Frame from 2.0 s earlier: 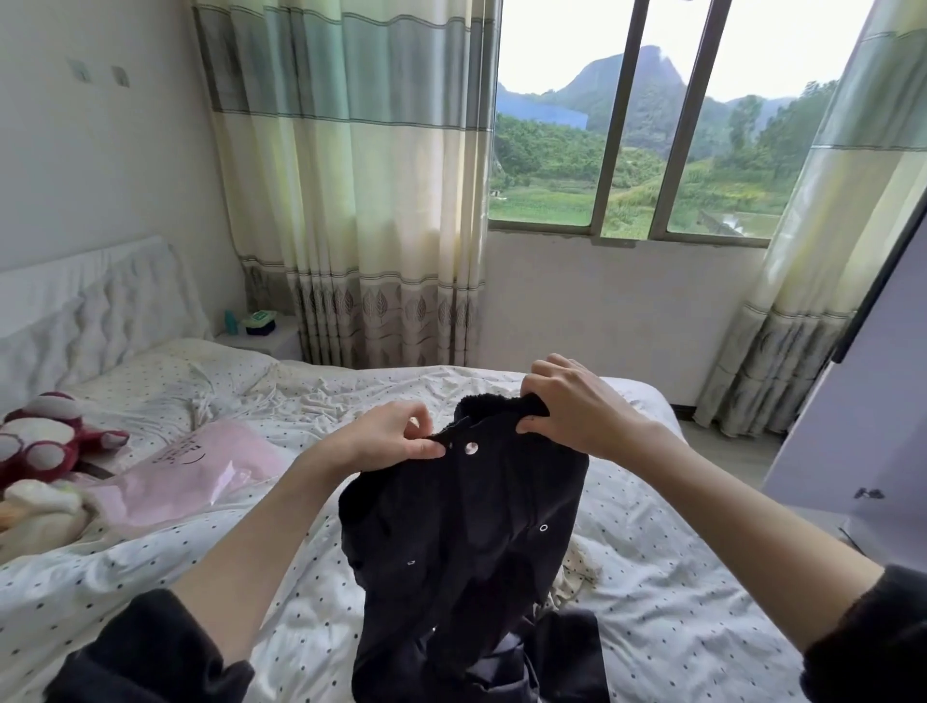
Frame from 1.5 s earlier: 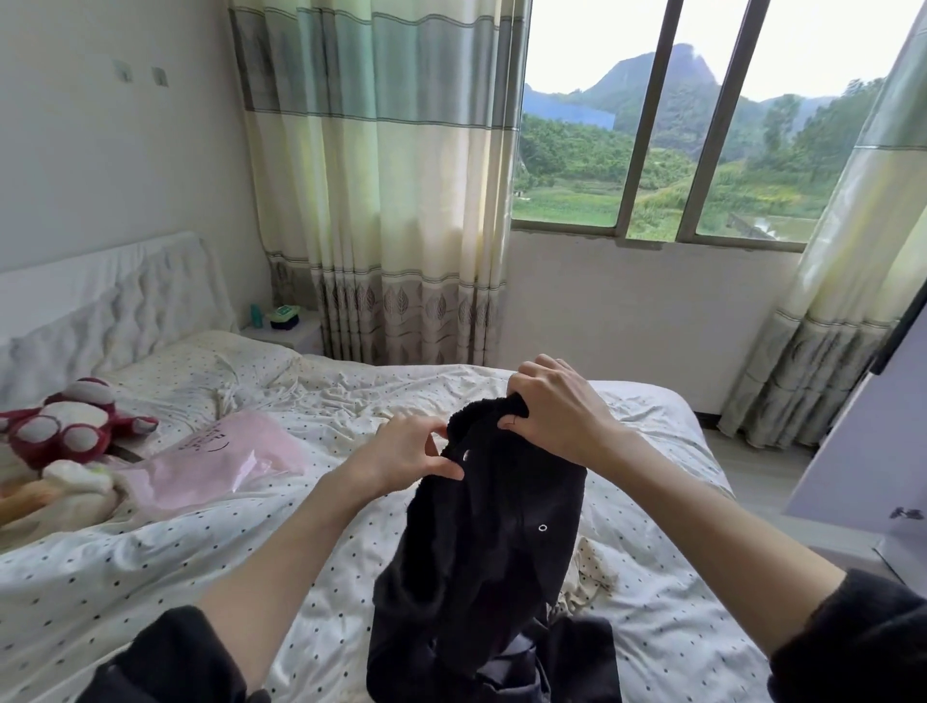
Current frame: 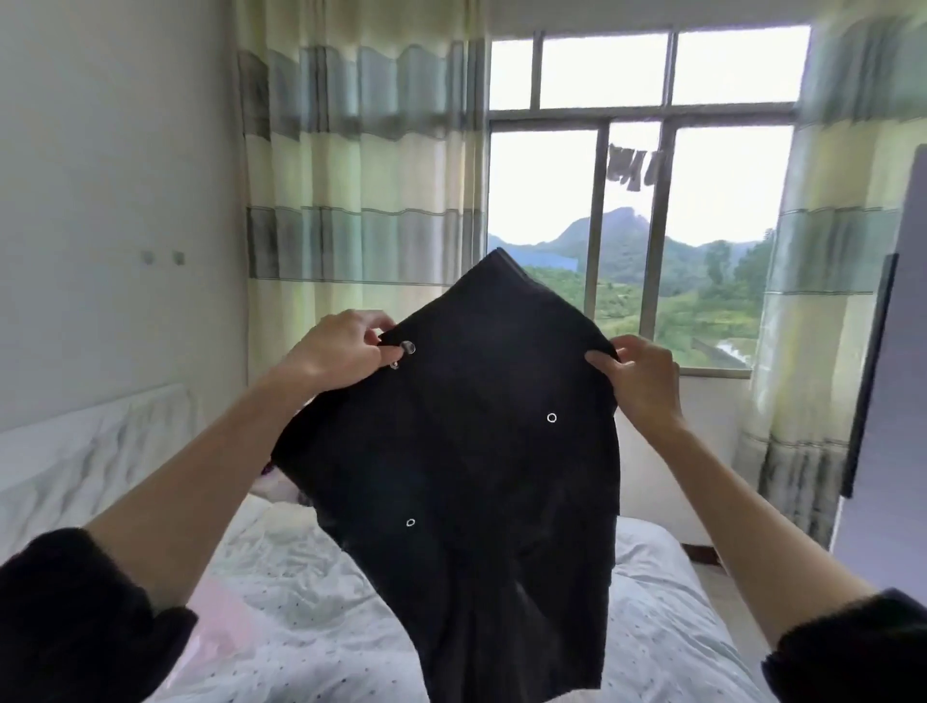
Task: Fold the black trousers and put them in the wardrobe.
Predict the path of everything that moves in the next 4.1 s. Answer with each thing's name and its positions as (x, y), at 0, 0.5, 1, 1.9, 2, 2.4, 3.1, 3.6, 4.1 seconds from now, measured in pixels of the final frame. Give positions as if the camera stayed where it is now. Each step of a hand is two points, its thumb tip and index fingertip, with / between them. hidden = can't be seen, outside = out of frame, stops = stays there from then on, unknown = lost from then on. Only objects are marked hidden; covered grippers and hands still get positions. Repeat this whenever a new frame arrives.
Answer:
black trousers: (485, 522) (736, 505) (653, 663) outside outside outside outside outside outside
left hand: (406, 346)/(405, 342) (635, 285)/(646, 285) (526, 491)/(517, 501) (160, 691)/(176, 671) outside/(187, 692) outside outside outside outside
right hand: (584, 352)/(591, 348) outside (725, 437)/(719, 427) (319, 632)/(332, 615) (312, 687)/(326, 664) outside outside outside outside

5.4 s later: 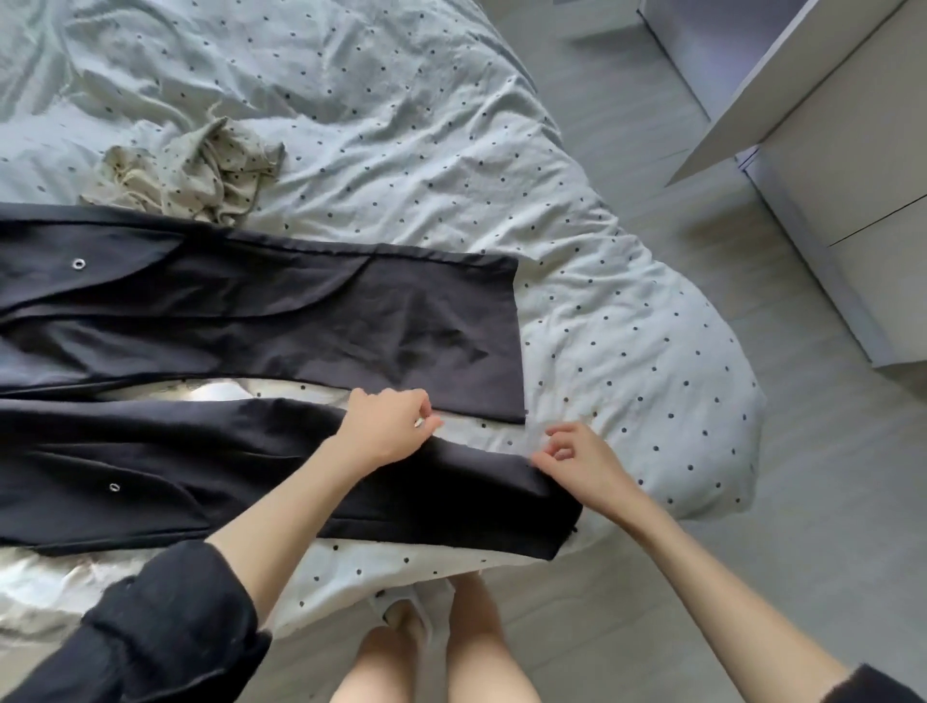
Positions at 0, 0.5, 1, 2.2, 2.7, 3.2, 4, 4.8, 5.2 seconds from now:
black trousers: (188, 348) (210, 339) (196, 363) (184, 373) (184, 373) (184, 373) (120, 379) (168, 313) (196, 317)
left hand: (440, 410)/(423, 413) (467, 403)/(491, 385) (415, 363)/(422, 326) (406, 457)/(416, 407) (84, 547)/(113, 476) outside outside outside outside
right hand: (533, 454)/(539, 473) (576, 428)/(563, 407) (496, 325)/(506, 334) (551, 384)/(566, 359) (262, 486)/(260, 430) outside outside (78, 205)/(103, 204) (152, 262)/(150, 227)

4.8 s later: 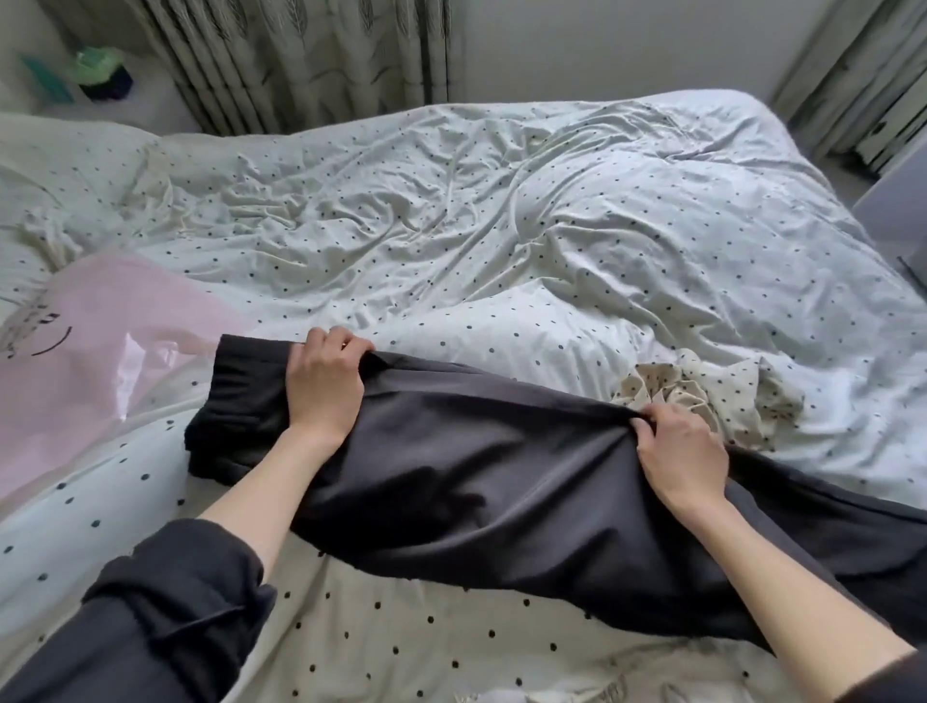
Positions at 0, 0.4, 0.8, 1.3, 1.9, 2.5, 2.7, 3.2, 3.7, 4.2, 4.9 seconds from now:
black trousers: (565, 493) (588, 504) (576, 504) (603, 513) (601, 527) (618, 528) (614, 522) (589, 494) (589, 494) (589, 494) (582, 488)
left hand: (337, 362)/(359, 354) (451, 401)/(443, 360) (642, 494)/(626, 434) (770, 510)/(754, 443) (884, 562)/(882, 521) (920, 602)/(910, 543) (918, 601)/(912, 544) (895, 592)/(890, 538) (558, 543)/(558, 480) (254, 431)/(235, 376) (267, 435)/(272, 419)
right hand: (641, 416)/(645, 414) (704, 497)/(713, 460) (881, 671)/(878, 630) outside outside outside outside outside (723, 566)/(722, 504) (344, 485)/(357, 419) (374, 466)/(382, 415)

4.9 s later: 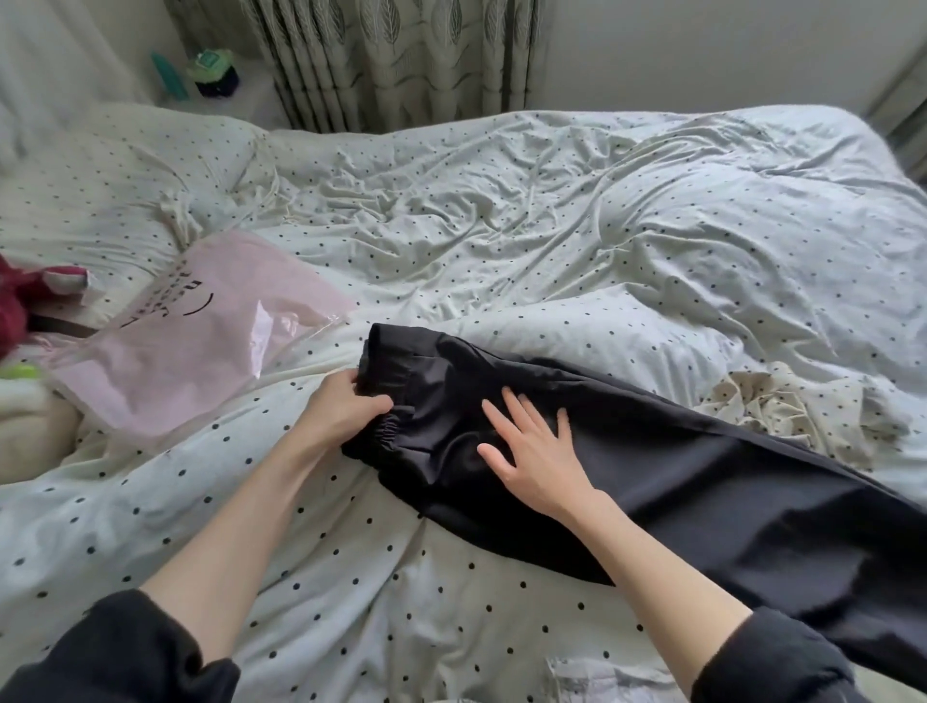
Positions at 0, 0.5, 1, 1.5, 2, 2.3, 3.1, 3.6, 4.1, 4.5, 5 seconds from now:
black trousers: (652, 493) (719, 505) (720, 519) (717, 514) (715, 507) (742, 540) (761, 551) (802, 598) (784, 602) (857, 644) (879, 659)
left hand: (392, 400)/(393, 387) (584, 464)/(575, 446) (505, 455)/(522, 448) (538, 471)/(528, 452) (668, 491)/(647, 455) (922, 657)/(860, 582) (865, 588)/(831, 530) outside outside outside outside
right hand: (479, 440)/(484, 395) (698, 449)/(673, 443) (598, 499)/(604, 449) (703, 459)/(674, 418) (736, 493)/(682, 486) outside/(870, 522) outside/(898, 557) outside outside outside outside

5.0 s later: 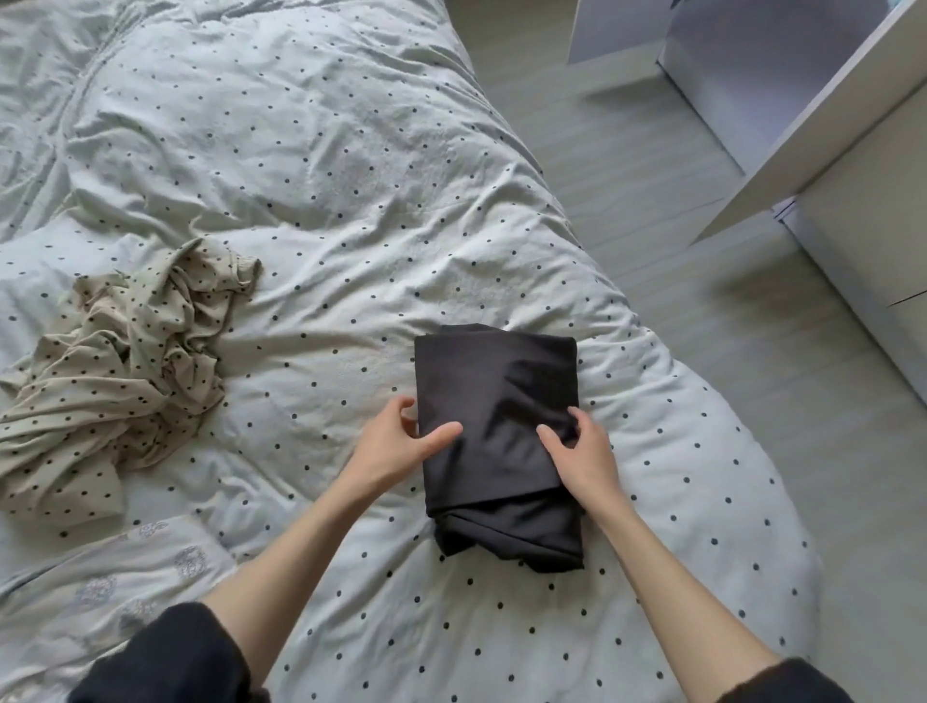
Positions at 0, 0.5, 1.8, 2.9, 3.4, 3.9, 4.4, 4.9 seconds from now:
black trousers: (500, 442) (492, 450) outside outside outside outside outside hidden
left hand: (458, 425)/(424, 404) (464, 416)/(453, 401) outside outside outside outside outside unknown
right hand: (537, 425)/(563, 406) (546, 421)/(539, 425) outside outside outside outside outside unknown

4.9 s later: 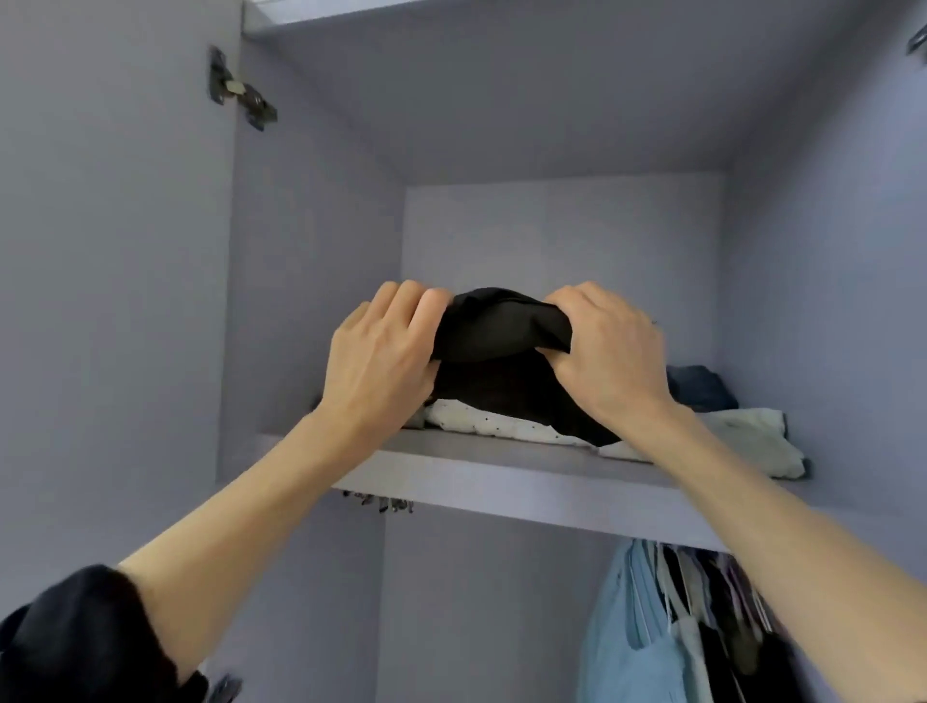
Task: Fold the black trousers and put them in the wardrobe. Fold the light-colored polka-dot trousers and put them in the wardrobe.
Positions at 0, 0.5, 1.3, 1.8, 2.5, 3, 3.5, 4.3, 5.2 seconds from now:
black trousers: (503, 355) (511, 296) (502, 358) hidden hidden hidden hidden hidden hidden
left hand: (402, 355)/(424, 313) (455, 302)/(473, 294) (553, 359)/(571, 344) unknown
right hand: (550, 334)/(542, 307) (559, 292)/(540, 280) (615, 367)/(613, 360) unknown

